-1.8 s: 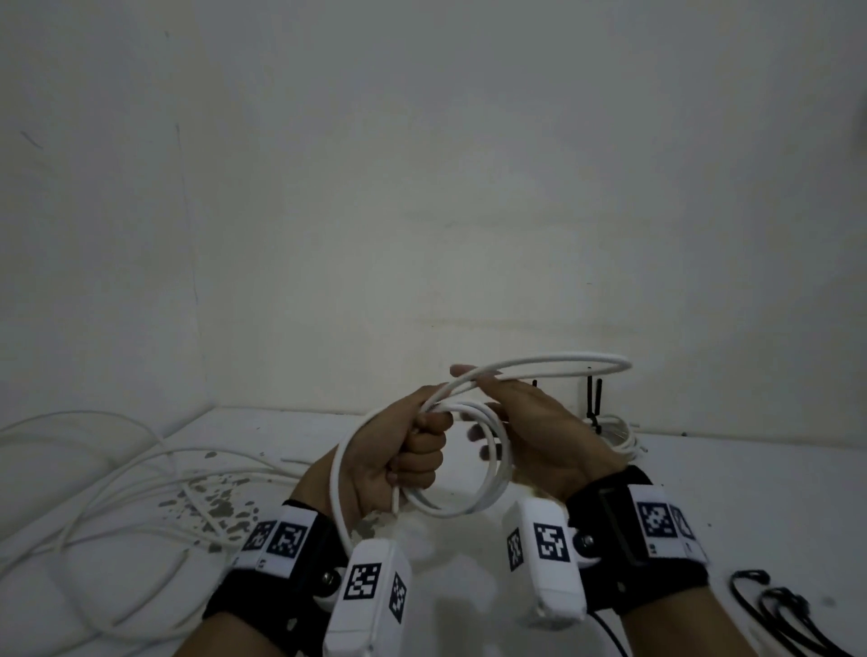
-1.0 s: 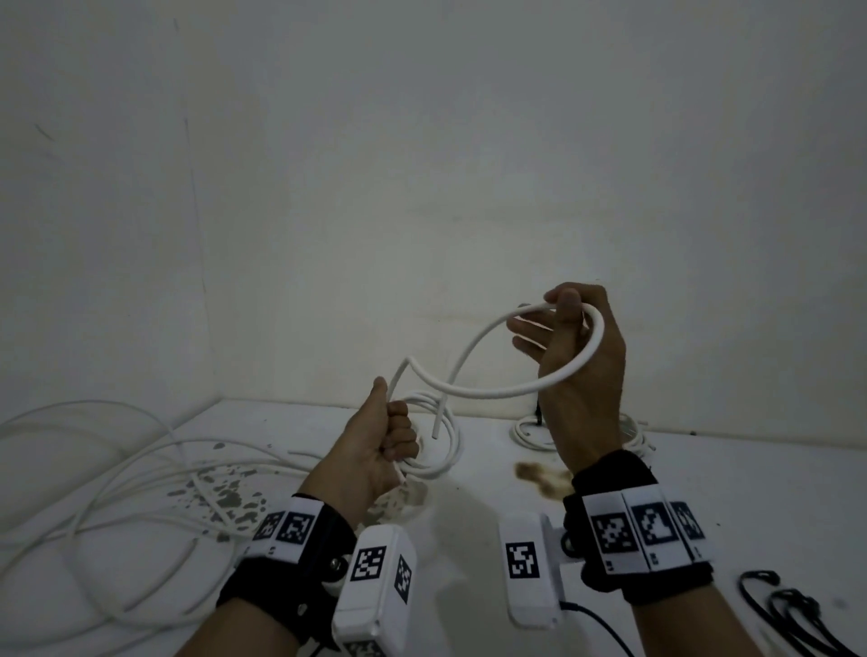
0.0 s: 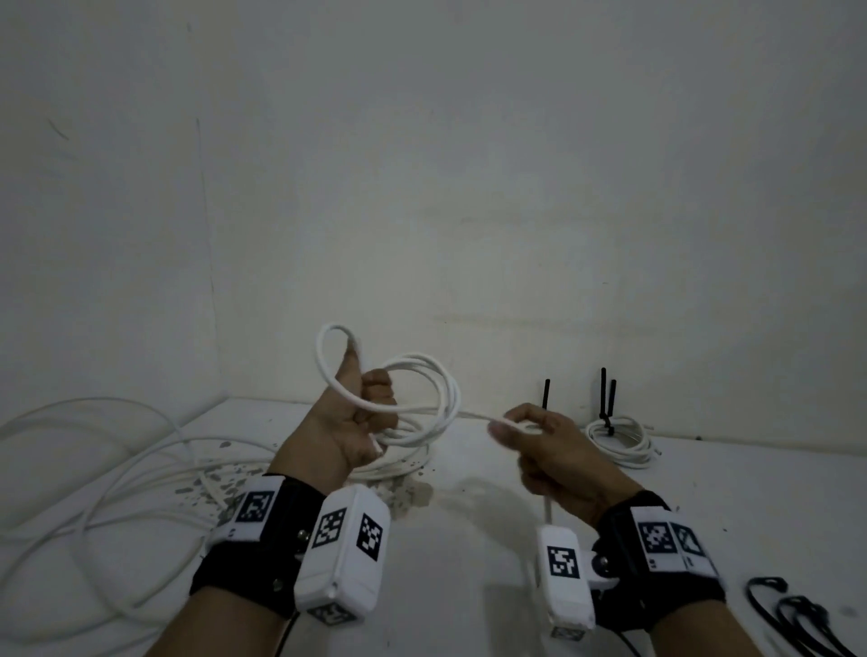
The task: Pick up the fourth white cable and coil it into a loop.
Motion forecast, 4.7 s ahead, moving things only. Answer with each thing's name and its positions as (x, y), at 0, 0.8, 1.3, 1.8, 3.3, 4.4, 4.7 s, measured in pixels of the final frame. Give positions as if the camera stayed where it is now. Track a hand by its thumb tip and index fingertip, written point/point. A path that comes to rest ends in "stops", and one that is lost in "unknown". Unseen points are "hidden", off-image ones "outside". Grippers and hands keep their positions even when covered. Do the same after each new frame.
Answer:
white cable: (409, 398) (397, 393) (436, 421) (430, 419) (387, 391) (344, 400) (364, 412)
left hand: (350, 336)/(362, 383) (366, 323)/(353, 373) (416, 343)/(387, 387) (421, 351)/(400, 390) (358, 336)/(352, 366) (275, 345)/(297, 366) (316, 349)/(337, 369)
right hand: (495, 423)/(514, 432) (426, 391)/(419, 404) (432, 409)/(447, 424) (451, 413)/(449, 421) (455, 399)/(483, 429) (424, 388)/(433, 405) (390, 397)/(430, 442)

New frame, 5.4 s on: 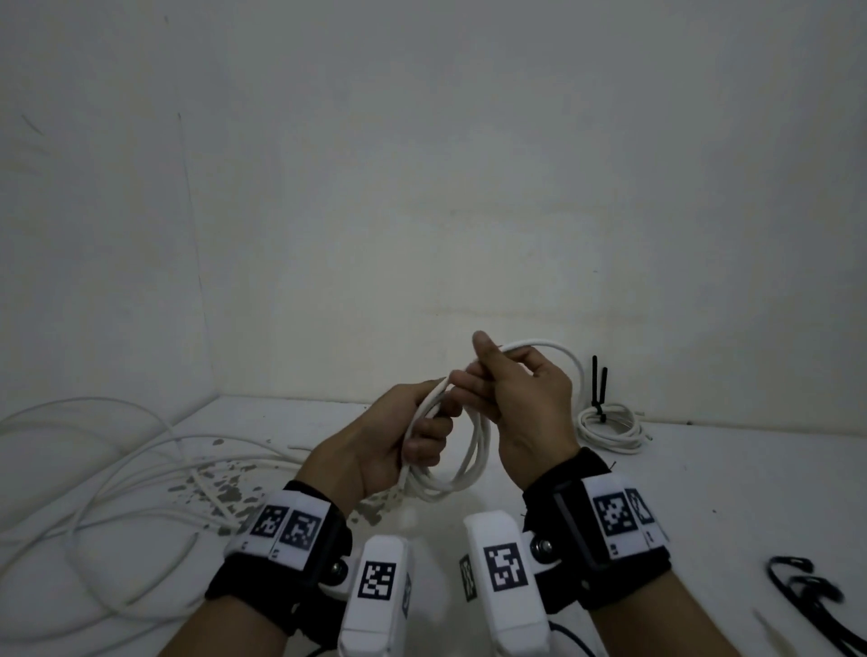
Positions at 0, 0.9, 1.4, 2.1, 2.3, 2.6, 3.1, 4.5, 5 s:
white cable: (451, 436) (447, 425) (441, 406) (432, 411) (419, 405) (387, 404) (421, 417) (453, 420) (404, 396)
left hand: (451, 373)/(446, 409) (427, 344)/(410, 392) (397, 320)/(397, 382) (393, 323)/(395, 391) (381, 319)/(385, 388) (355, 345)/(355, 381) (410, 356)/(395, 393) (446, 374)/(411, 388) (370, 338)/(367, 369)
right hand: (475, 337)/(485, 354) (507, 356)/(530, 396) (468, 385)/(453, 396) (440, 379)/(438, 398) (429, 437)/(437, 411) (498, 390)/(491, 399) (435, 410)/(457, 383) (473, 400)/(471, 401) (485, 433)/(431, 389)

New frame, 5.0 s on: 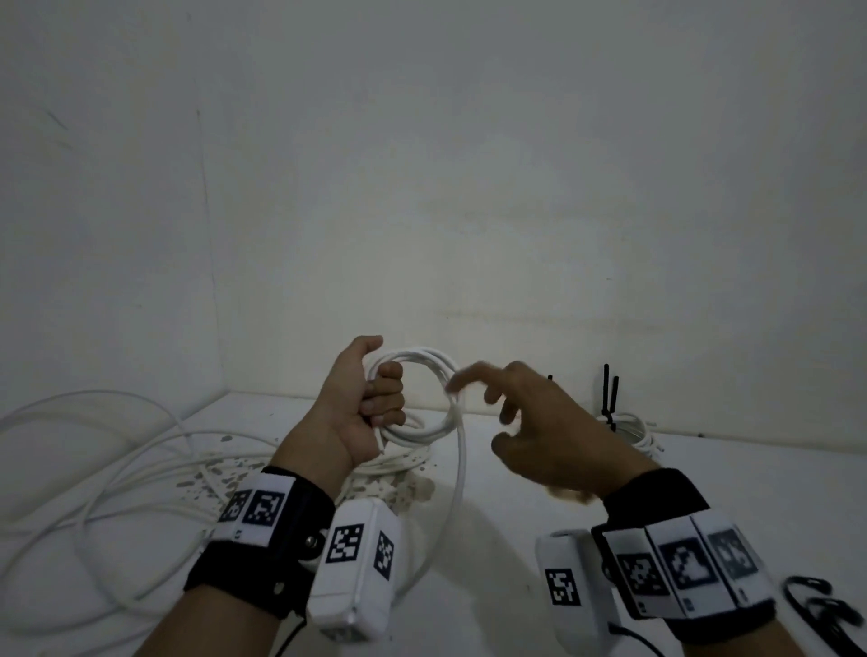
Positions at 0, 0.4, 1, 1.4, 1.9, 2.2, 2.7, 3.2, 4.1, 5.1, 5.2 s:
white cable: (417, 400) (397, 398) (407, 401) (413, 396) (446, 426) (460, 411) (455, 415) (445, 405) (464, 398) (459, 427) (459, 429)
left hand: (384, 340)/(382, 371) (355, 341)/(360, 362) (383, 346)/(404, 372) (387, 332)/(418, 374) (411, 338)/(458, 393) (456, 333)/(466, 387) (469, 341)/(460, 396) (435, 340)/(428, 385) (455, 335)/(457, 378) (445, 327)/(465, 401) (447, 325)/(474, 402)
right hand: (499, 440)/(446, 394) (428, 440)/(423, 425) (407, 432)/(440, 437) (403, 436)/(439, 456) (424, 390)/(447, 383) (464, 366)/(470, 382) (472, 361)/(471, 374) (466, 382)/(472, 368) (487, 347)/(479, 361) (459, 380)/(462, 358) (468, 373)/(465, 352)

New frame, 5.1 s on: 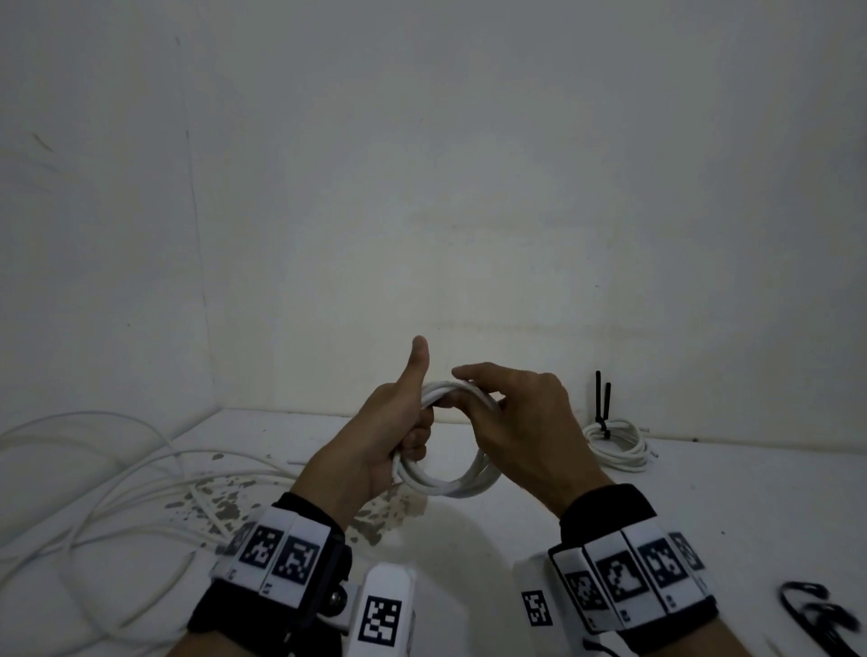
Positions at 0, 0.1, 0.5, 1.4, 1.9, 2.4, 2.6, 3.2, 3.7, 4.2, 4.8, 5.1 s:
white cable: (447, 439) (447, 442) (445, 452) (467, 432) (452, 412) (464, 423) (473, 424) (455, 426) (456, 446) (452, 460) (465, 455) (491, 480)
left hand: (430, 340)/(453, 413) (432, 337)/(462, 414) (436, 340)/(452, 427) (456, 353)/(448, 401) (449, 342)/(433, 380) (450, 344)/(448, 392) (452, 345)/(453, 403) (426, 336)/(431, 406) (429, 357)/(460, 413) (437, 354)/(463, 424) (474, 376)/(458, 423) (482, 390)/(476, 452)
right hand: (446, 392)/(449, 370) (455, 385)/(452, 363) (444, 387)/(433, 381) (480, 358)/(469, 372) (495, 351)/(485, 400) (522, 364)/(487, 403) (534, 373)/(502, 406) (503, 379)/(469, 411) (460, 394)/(444, 378) (441, 418)/(423, 403) (462, 400)/(452, 397) (504, 415)/(500, 429)

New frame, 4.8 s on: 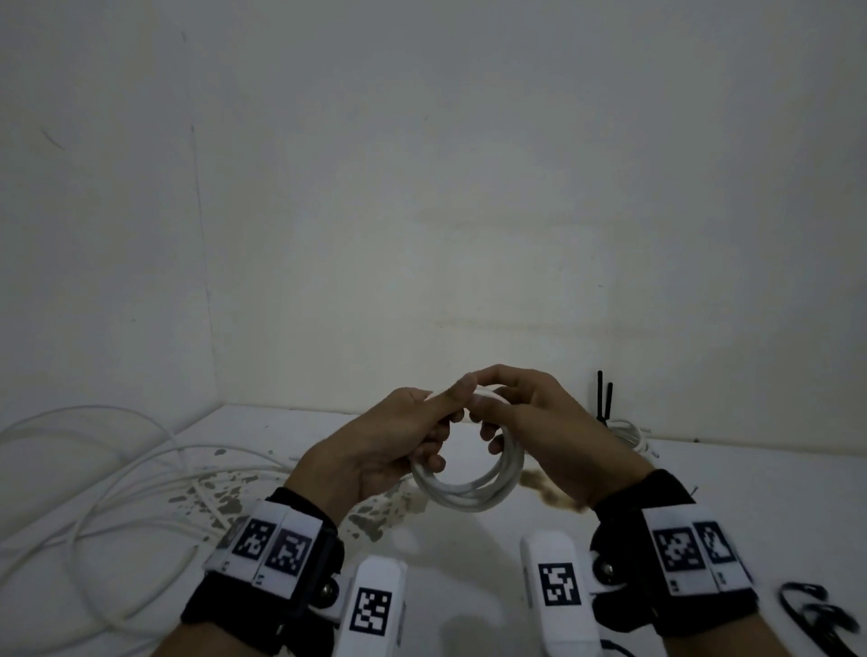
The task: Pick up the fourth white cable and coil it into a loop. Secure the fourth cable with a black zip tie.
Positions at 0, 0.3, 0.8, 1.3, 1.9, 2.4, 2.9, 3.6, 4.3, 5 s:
white cable: (467, 452) (493, 478) (654, 553) (775, 592) (770, 564) (630, 535) (509, 487) (495, 457) (504, 454) (486, 463)
black zip tie: hidden hidden hidden (850, 625) outside (647, 470) (519, 419) (497, 387) (508, 391) (509, 389)
left hand: (477, 374)/(461, 420) (485, 389)/(478, 449) (657, 452)/(633, 512) (785, 539)/(781, 562) (763, 532)/(776, 539) (604, 488)/(614, 489) (488, 428)/(507, 450) (482, 403)/(501, 410) (495, 396)/(512, 396) (496, 405)/(515, 404)
right hand: (465, 398)/(455, 395) (507, 413)/(502, 427) (827, 558)/outside outside (857, 533)/outside (645, 510)/(659, 507) (508, 444)/(515, 445) (492, 406)/(498, 408) (517, 375)/(520, 378) (520, 386)/(511, 363)

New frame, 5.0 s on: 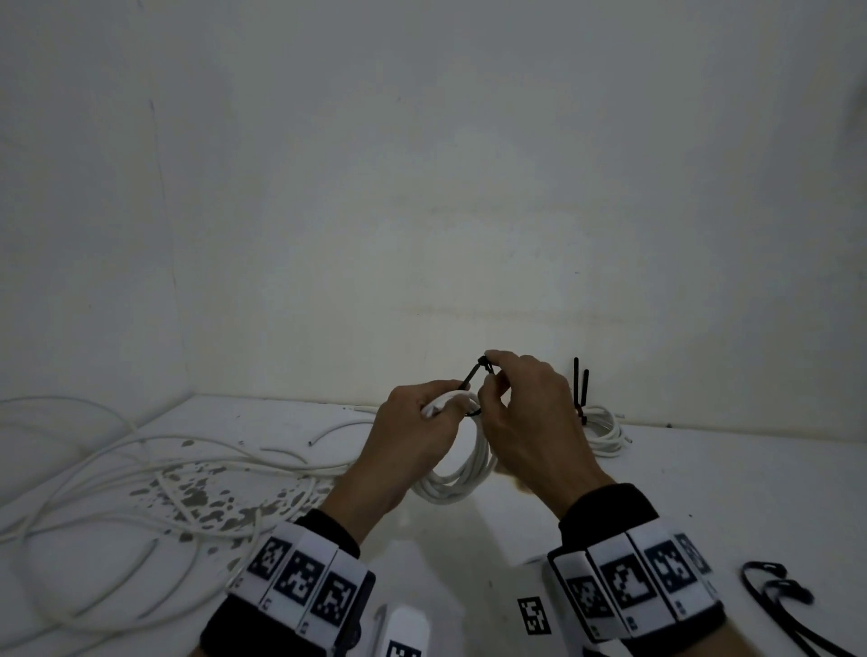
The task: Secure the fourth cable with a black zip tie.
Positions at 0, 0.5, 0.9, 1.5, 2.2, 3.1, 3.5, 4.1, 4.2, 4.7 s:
white cable: (454, 450) (438, 450) (445, 445) (433, 446) (486, 465) (443, 442) (489, 478) (520, 415) stops
black zip tie: (478, 375) (471, 395) (468, 409) (433, 393) (498, 387) (435, 398) (478, 436) (515, 390) stops
left hand: (465, 391)/(484, 390) (450, 399)/(470, 401) (460, 385)/(480, 394) (423, 383)/(440, 384) (475, 400)/(494, 401) (409, 394)/(424, 411) (448, 471)/(467, 456) (500, 420)/(508, 407) (497, 419)/(505, 406) (486, 435)/(485, 426)
right hand: (489, 372)/(481, 349) (476, 388)/(470, 387) (471, 373)/(472, 383) (440, 397)/(453, 411) (511, 333)/(522, 356) (474, 453)/(484, 438) (520, 491)/(519, 491) (533, 421)/(534, 424) (534, 421)/(539, 422) (544, 434)/(546, 444)

